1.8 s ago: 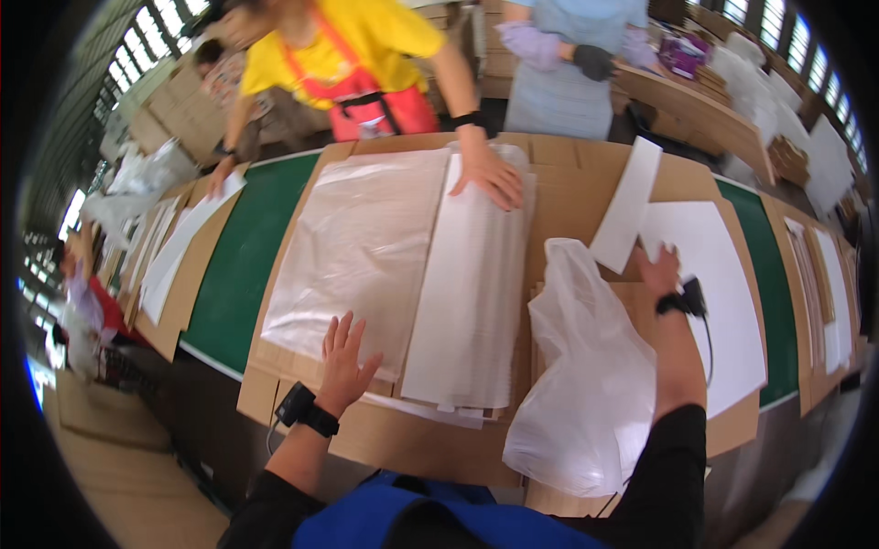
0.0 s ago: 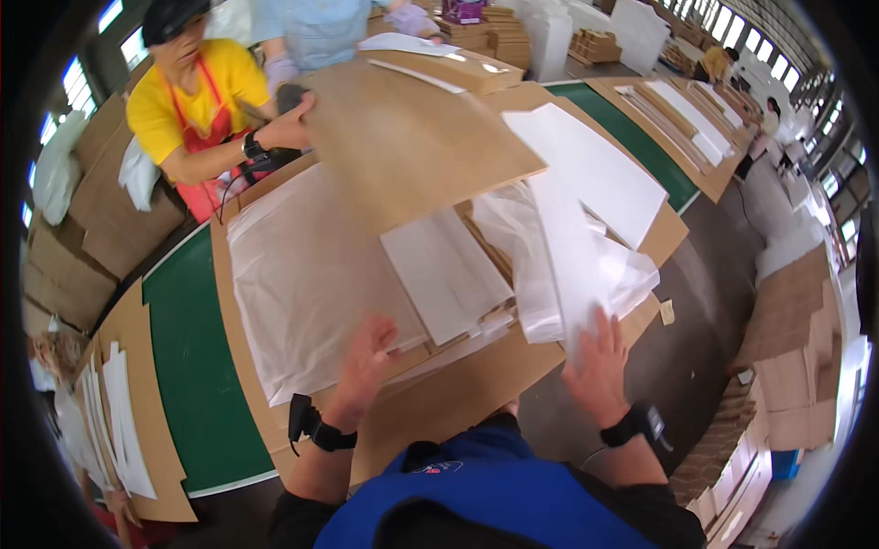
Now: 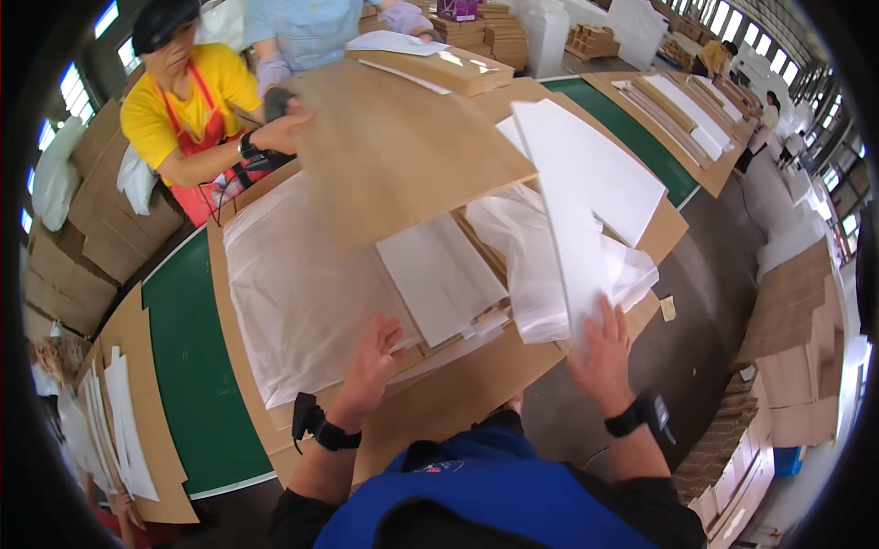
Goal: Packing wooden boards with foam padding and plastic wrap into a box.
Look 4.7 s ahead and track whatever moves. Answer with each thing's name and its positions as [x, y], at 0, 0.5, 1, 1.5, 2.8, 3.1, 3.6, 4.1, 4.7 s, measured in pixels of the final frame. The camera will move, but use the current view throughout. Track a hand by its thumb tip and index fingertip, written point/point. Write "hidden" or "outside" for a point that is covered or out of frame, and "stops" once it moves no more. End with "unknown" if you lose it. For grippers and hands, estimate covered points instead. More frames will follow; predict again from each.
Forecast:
long white foam strip: [566, 220] [550, 164] [550, 164] [550, 164] [362, 203] [270, 276] [326, 258] [331, 298] [331, 298]
wooden board: [405, 154] [324, 256] [313, 291] [303, 289] [304, 289] [308, 311] stops
translucent plastic wrap sheet: [529, 268] [529, 268] [529, 268] [550, 249] [469, 162] stops
left hand: [382, 343]/[382, 313] [331, 329]/[344, 313] [359, 366]/[372, 357] [351, 365]/[374, 369] [416, 365]/[397, 329] [418, 362]/[400, 331] [417, 361]/[396, 324] [416, 363]/[397, 327] [301, 382]/[236, 369]
right hand: [571, 352]/[584, 321] [563, 360]/[542, 340] [552, 291]/[557, 265] [569, 276]/[572, 265] [480, 353]/[450, 305] [419, 355]/[417, 319] [405, 308]/[429, 283] [413, 297]/[416, 285] [387, 292]/[409, 265]

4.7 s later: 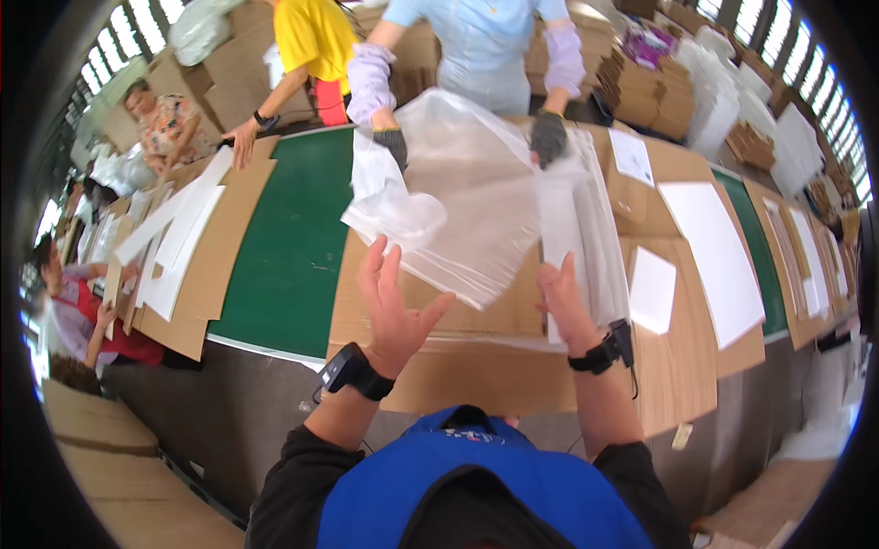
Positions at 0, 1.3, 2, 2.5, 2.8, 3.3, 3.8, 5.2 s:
translucent plastic wrap sheet: [460, 199] [440, 206] [444, 225] [457, 227] [416, 210] stops
small white foam block: [652, 290] [652, 290] [652, 290] [652, 290] [652, 290] [641, 283] [661, 270] [715, 280]
wooden board: [672, 340] [672, 340] [672, 340] [672, 340] [672, 340] [672, 340] [655, 341] [659, 289]
left hand: [456, 300]/[409, 254] [383, 260]/[383, 254] [343, 312]/[343, 308] [385, 301]/[387, 279] [364, 324]/[368, 306] [621, 414]/[612, 421] [626, 413]/[618, 422] [647, 367]/[645, 357]
right hand: [554, 270]/[572, 259] [631, 286]/[643, 265] [611, 305]/[622, 289] [537, 299]/[554, 287] [575, 304]/[589, 288] [635, 325]/[643, 297] [662, 317]/[668, 299] [697, 345]/[693, 348]

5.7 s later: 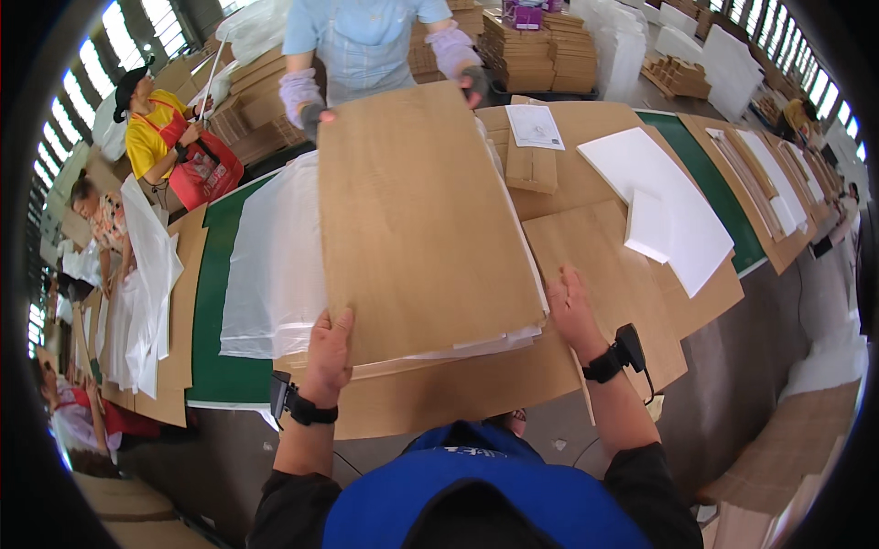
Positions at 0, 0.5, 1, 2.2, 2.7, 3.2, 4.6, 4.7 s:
translucent plastic wrap sheet: [277, 261] [277, 261] [277, 261] [277, 261] [277, 261] [301, 256] [447, 215] [441, 221]
wooden board: [419, 222] [395, 228] [408, 243] [412, 244] [412, 244] [412, 244] hidden hidden
left hand: [350, 310]/[358, 299] [335, 291]/[341, 283] [348, 303]/[355, 297] [399, 357]/[373, 314] [312, 336]/[280, 321] [266, 287]/[277, 276] [482, 369]/[488, 334] [484, 363]/[488, 329]
right hand: [547, 286]/[560, 268] [536, 291]/[547, 283] [535, 292]/[537, 286] [495, 348]/[500, 309] [504, 347]/[508, 303] [508, 342]/[512, 293] [589, 174]/[594, 168] [582, 178]/[589, 169]

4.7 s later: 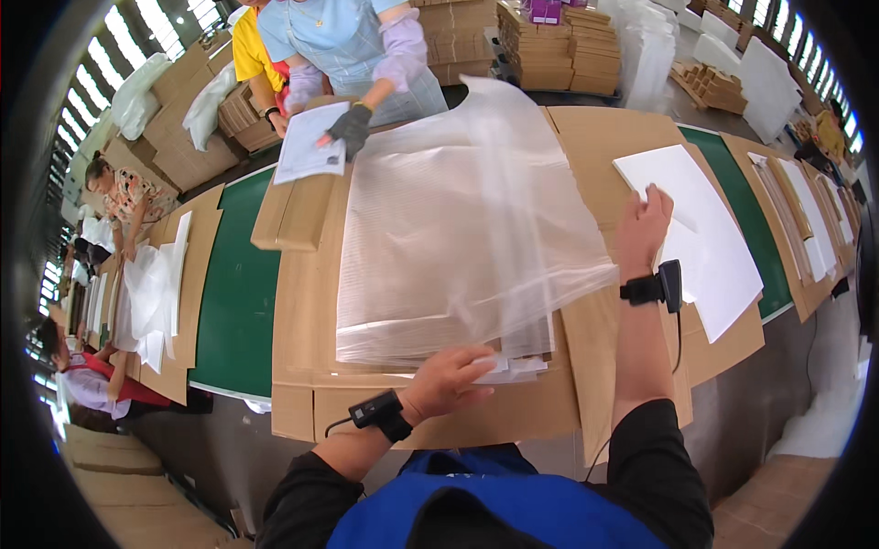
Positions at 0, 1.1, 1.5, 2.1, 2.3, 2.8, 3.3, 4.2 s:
wooden board: [595, 329] [625, 342] [634, 343] [652, 290] [616, 272] [406, 249] [417, 264] [426, 257]
left hand: [482, 395]/[489, 361] [583, 427]/[570, 438] [621, 437]/[613, 448] [626, 467]/[602, 460] [556, 435]/[551, 428] [339, 321]/[347, 316] [350, 311]/[357, 315] [396, 376]/[374, 314]
right hand: [613, 202]/[622, 191] [679, 382]/[685, 384] [693, 375]/[689, 383] [675, 376]/[661, 381] [680, 357]/[666, 359] [506, 310]/[515, 311] [490, 316]/[503, 317] [506, 370]/[507, 352]

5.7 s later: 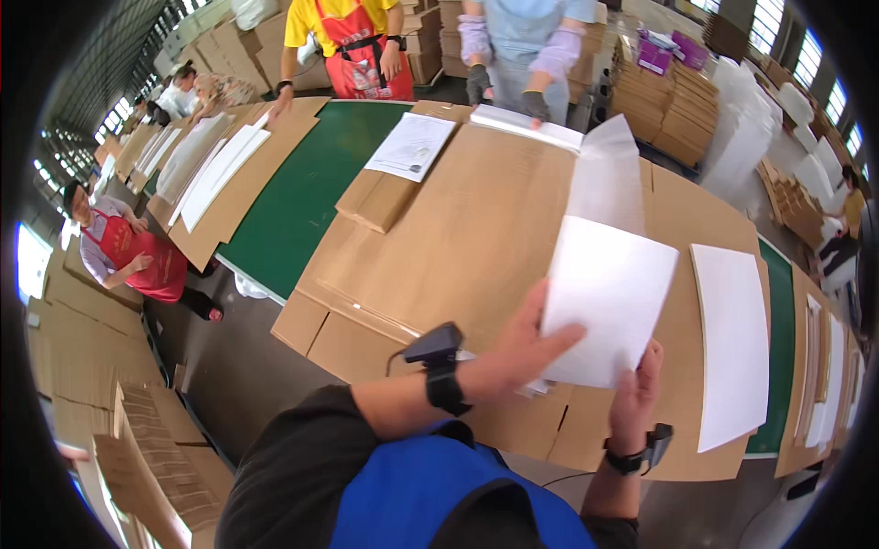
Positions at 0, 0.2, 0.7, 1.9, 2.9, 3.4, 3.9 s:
translucent plastic wrap sheet: [607, 178] [607, 178] [530, 216] [521, 235] [528, 259] [524, 231] [518, 241]
small white foam block: [604, 302] [397, 277] [350, 283] [335, 273] [335, 273] [341, 248] [343, 249]
wooden board: [488, 233] [488, 233] [488, 233] [469, 227] [456, 237] stops
left hand: [577, 338]/[563, 280] [369, 287]/[367, 257] [327, 273]/[335, 262] [395, 329]/[406, 312] [397, 273]/[411, 253] [371, 312]/[386, 270] [400, 313]/[423, 273]
right hand: [645, 363]/[658, 338] [683, 309]/[685, 304] [546, 289]/[552, 267] [501, 297]/[502, 270] [545, 367]/[557, 358] [508, 298]/[519, 287] [503, 336]/[536, 316]

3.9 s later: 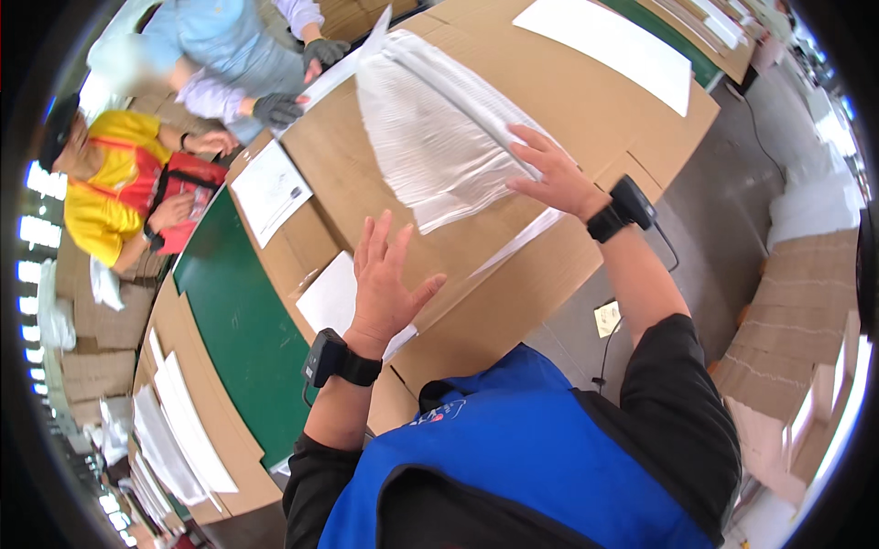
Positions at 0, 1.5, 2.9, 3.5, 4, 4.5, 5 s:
small white foam block: [341, 302] [355, 308] stops
printed instruction sheet: [271, 191] [271, 191] [290, 155] [399, 140] [405, 145] [405, 145] hidden
large white foam sheet: [614, 44] [614, 44] [614, 44] [614, 44] [611, 43] [567, 50] [394, 170]
left hand: [442, 276]/[415, 228] [418, 347]/[389, 308] [319, 184]/[309, 170] [410, 210]/[393, 184] [640, 142]/[624, 145] [573, 125]/[541, 105] [361, 276]/[332, 270]
right hand: [514, 194]/[511, 157] [398, 174]/[391, 158] [561, 267]/[555, 263] [647, 122]/[654, 99] [663, 108]/[658, 99] [681, 94]/[683, 80] [532, 165]/[530, 147]

